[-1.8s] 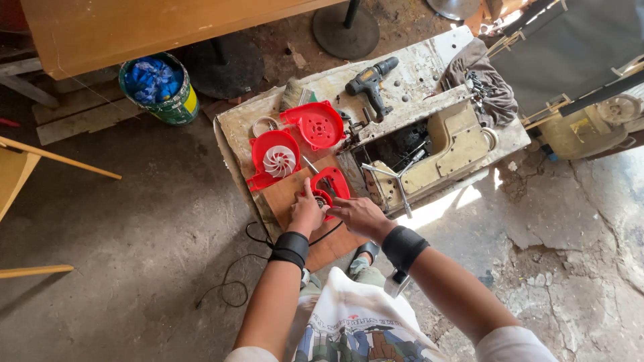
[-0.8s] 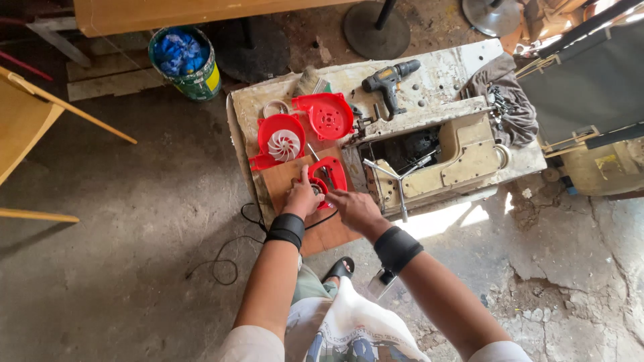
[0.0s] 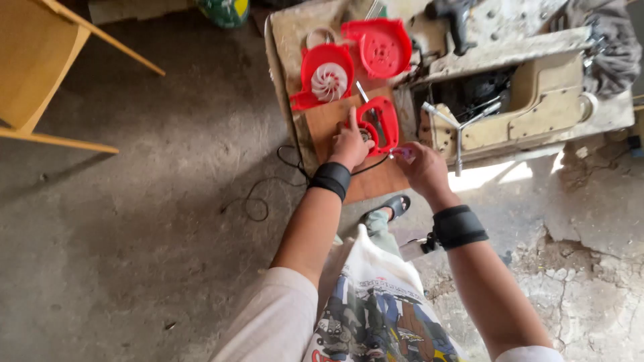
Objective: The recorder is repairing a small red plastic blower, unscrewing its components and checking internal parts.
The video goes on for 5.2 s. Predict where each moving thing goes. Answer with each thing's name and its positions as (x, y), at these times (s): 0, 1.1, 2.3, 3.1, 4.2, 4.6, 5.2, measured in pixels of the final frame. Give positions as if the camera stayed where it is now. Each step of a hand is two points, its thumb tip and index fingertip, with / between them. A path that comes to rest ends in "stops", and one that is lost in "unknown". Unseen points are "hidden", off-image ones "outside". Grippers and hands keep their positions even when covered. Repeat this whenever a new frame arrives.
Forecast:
pink-handled screwdriver: (402, 153) (400, 157) (391, 153) (382, 158) (393, 159) (387, 159) (395, 157)
right hand: (394, 157)/(399, 151) (395, 159)/(401, 152) (382, 157)/(389, 151) (374, 161)/(379, 152) (383, 158)/(396, 161) (379, 153)/(396, 164) (386, 157)/(397, 156)

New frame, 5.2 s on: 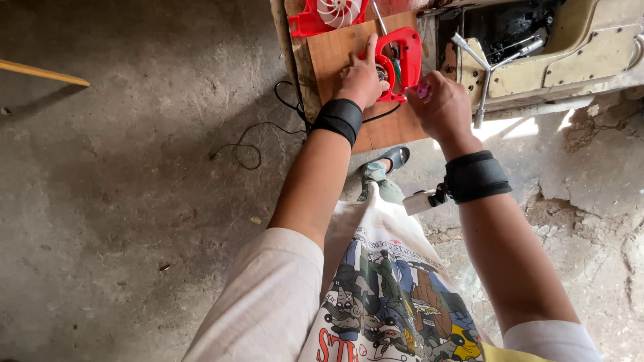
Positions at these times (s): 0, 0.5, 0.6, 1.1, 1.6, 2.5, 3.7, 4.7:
pink-handled screwdriver: (420, 92) (416, 93) (413, 93) (408, 95) (424, 96) (407, 93) (404, 93) (412, 93)
right hand: (409, 92)/(422, 91) (402, 93)/(418, 94) (399, 93)/(418, 95) (391, 93)/(415, 102) (411, 99)/(424, 93) (402, 98)/(404, 89) (406, 98)/(398, 92) (400, 93)/(420, 99)

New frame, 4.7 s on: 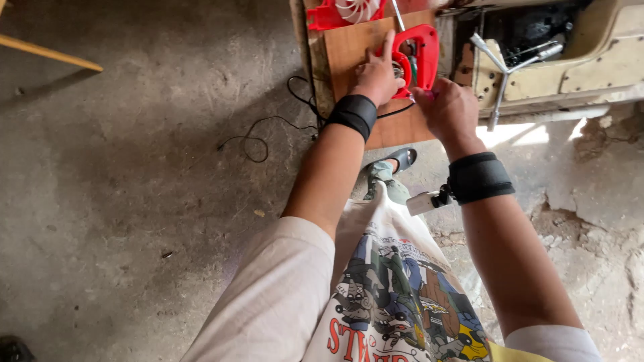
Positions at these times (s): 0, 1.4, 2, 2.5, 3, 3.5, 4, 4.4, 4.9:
right hand: (413, 93)/(432, 100) (419, 95)/(434, 96) (415, 95)/(433, 101) (421, 92)/(428, 80) (413, 94)/(429, 92) (419, 91)/(426, 79) (413, 96)/(429, 96) (418, 96)/(417, 86) (413, 97)/(428, 98)

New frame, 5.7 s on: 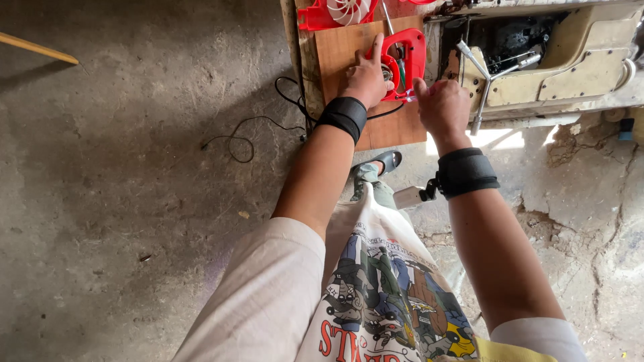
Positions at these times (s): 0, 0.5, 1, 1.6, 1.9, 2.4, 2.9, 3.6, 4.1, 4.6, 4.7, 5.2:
pink-handled screwdriver: (413, 95) (417, 95) (415, 97) (422, 96) (425, 96) (415, 98) (426, 98) (420, 90) (422, 96) (411, 95) (410, 92) (427, 96)
right hand: (415, 80)/(425, 101) (404, 88)/(421, 100) (408, 92)/(424, 104) (411, 93)/(426, 93) (411, 95)/(426, 97) (406, 93)/(424, 105) (413, 98)/(429, 100) (414, 95)/(420, 87) (409, 96)/(426, 97) (408, 90)/(425, 102) (408, 86)/(426, 99) (417, 97)/(429, 97)

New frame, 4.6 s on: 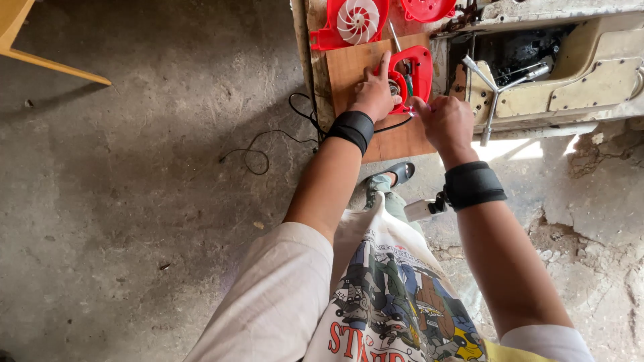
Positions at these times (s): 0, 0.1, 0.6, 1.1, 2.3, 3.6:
pink-handled screwdriver: (416, 109) (415, 107) (431, 110) (426, 109) (429, 112) (431, 116)
right hand: (413, 104)/(431, 115) (413, 100)/(431, 112) (421, 111)/(433, 110) (415, 110)/(429, 109) (414, 108)/(430, 114) (419, 117)/(430, 112)

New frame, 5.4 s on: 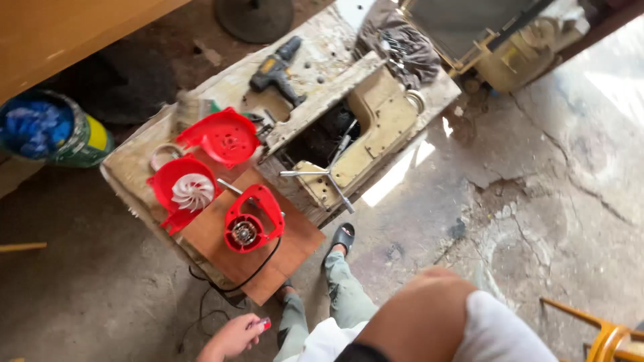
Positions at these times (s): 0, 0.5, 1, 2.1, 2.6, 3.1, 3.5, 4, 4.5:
pink-handled screwdriver: (263, 325) (249, 321) (267, 241) (269, 247) (264, 243) (261, 234) (259, 236) (256, 245) (264, 238)
red blower motor housing with handle: (254, 220) (254, 220) (254, 220) (214, 248) (218, 243) stops
left hand: (265, 323)/(259, 332) (252, 324)/(247, 326) (271, 244)/(265, 230) (232, 268)/(193, 234) (240, 264)/(200, 226) stops

